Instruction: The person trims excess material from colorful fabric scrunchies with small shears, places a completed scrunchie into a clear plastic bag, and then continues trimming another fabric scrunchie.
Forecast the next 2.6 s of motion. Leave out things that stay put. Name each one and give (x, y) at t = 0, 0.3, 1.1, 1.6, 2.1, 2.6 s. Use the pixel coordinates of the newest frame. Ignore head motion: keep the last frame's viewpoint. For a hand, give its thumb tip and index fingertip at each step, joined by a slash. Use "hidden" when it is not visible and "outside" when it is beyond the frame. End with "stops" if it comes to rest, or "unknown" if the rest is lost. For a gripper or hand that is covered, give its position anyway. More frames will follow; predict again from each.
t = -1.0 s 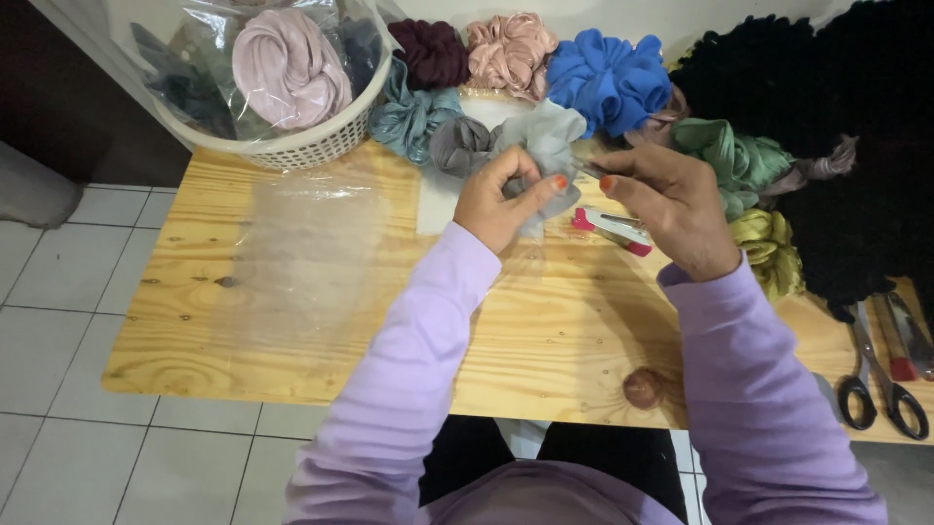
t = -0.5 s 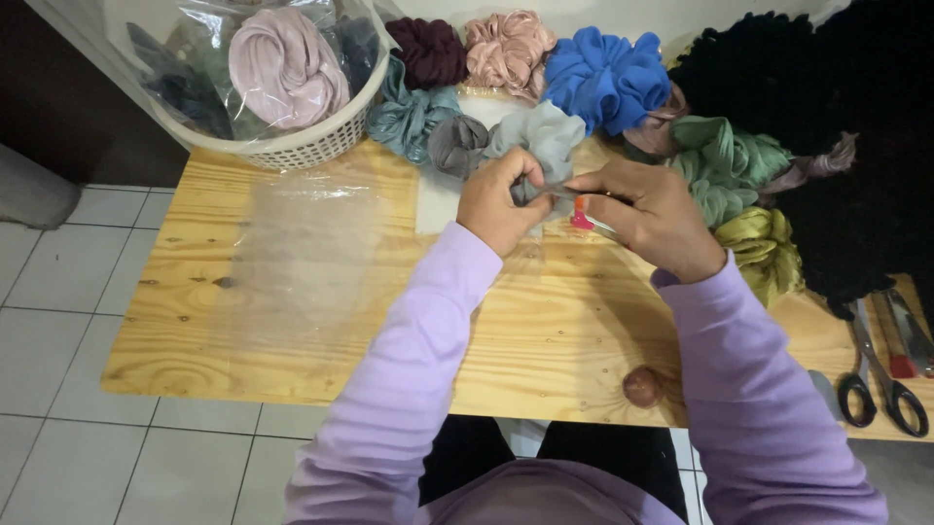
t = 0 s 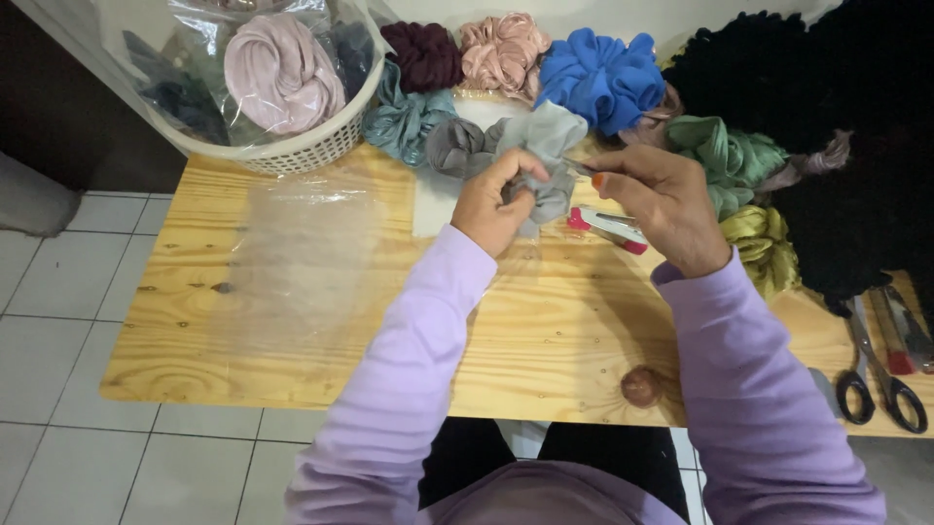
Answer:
small black thread snips: (595, 172) (587, 180) (589, 179) (608, 179) (600, 197) (597, 188)
left hand: (530, 192)/(545, 177) (540, 177)/(536, 183) (536, 194)/(537, 178) (537, 197)/(538, 186) (536, 160)/(530, 188) (542, 187)/(520, 188)
right hand: (598, 176)/(587, 161) (592, 183)/(584, 166) (590, 182)/(581, 166) (595, 189)/(586, 135) (578, 206)/(562, 177) (583, 197)/(564, 174)

